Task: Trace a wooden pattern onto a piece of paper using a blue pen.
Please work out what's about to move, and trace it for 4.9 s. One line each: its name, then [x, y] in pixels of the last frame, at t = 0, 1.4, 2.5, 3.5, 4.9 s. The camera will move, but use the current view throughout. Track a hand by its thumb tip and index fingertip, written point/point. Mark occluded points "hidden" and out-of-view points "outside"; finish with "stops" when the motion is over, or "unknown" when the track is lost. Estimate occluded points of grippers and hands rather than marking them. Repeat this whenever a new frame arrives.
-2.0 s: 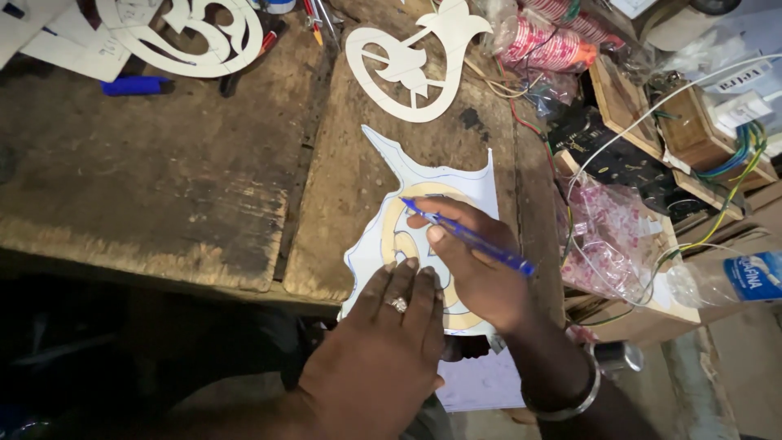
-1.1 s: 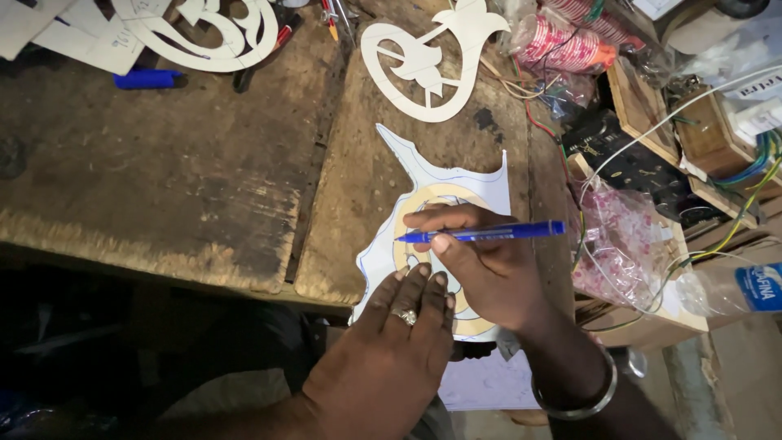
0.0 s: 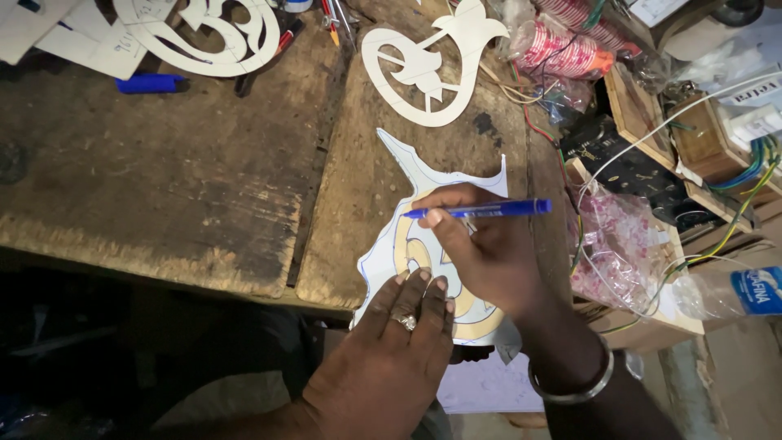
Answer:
blue pen: [478, 210] [481, 266] [526, 283] [496, 319] [541, 344]
left hand: [431, 354]/[440, 302] [429, 358]/[438, 302] [412, 278]/[419, 213] [408, 280]/[416, 213] [418, 275]/[425, 209]
right hand: [432, 217]/[422, 213] [452, 266]/[453, 227] [491, 264]/[474, 237] [442, 307]/[431, 299] [495, 345]/[482, 326]

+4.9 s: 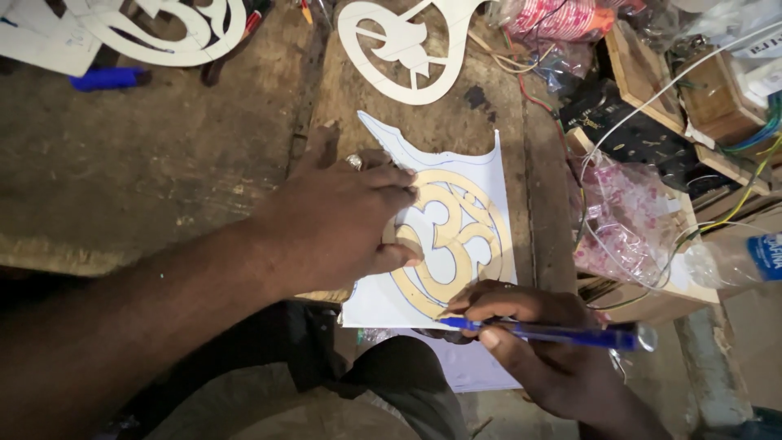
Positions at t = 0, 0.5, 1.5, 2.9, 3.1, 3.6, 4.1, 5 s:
blue pen: [538, 331] [559, 284] [534, 288] [529, 294] [528, 294] [534, 296] [594, 293] [583, 297]
round tan wooden Om stencil: [447, 246] [447, 246] [459, 243] [455, 247] [459, 246] [491, 258] [483, 118] outside
left hand: [406, 264]/[411, 192] [406, 259]/[411, 190] [434, 225]/[445, 162] [465, 161]/[442, 169] [476, 155]/[455, 174] [556, 221]/[546, 182] [483, 47]/[506, 18] outside
right hand: [489, 335]/[475, 314] [527, 277]/[532, 244] [489, 313]/[524, 248] [484, 319]/[519, 255] [483, 319]/[516, 256] [484, 318]/[525, 252] [569, 308]/[581, 251] [547, 301]/[570, 256]

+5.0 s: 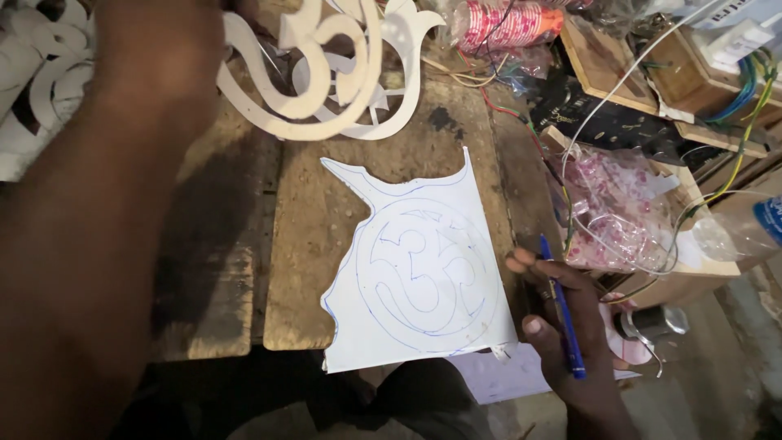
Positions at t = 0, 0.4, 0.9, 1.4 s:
blue pen: [562, 307] [559, 315] [537, 332] [515, 350]
round tan wooden Om stencil: [299, 51] [196, 34] [199, 47] [190, 34]
left hand: outside/[218, 8] outside outside [384, 89]/[371, 72]
right hand: [527, 316]/[544, 267] [525, 324]/[537, 272] [493, 350]/[511, 286] [476, 355]/[499, 315]

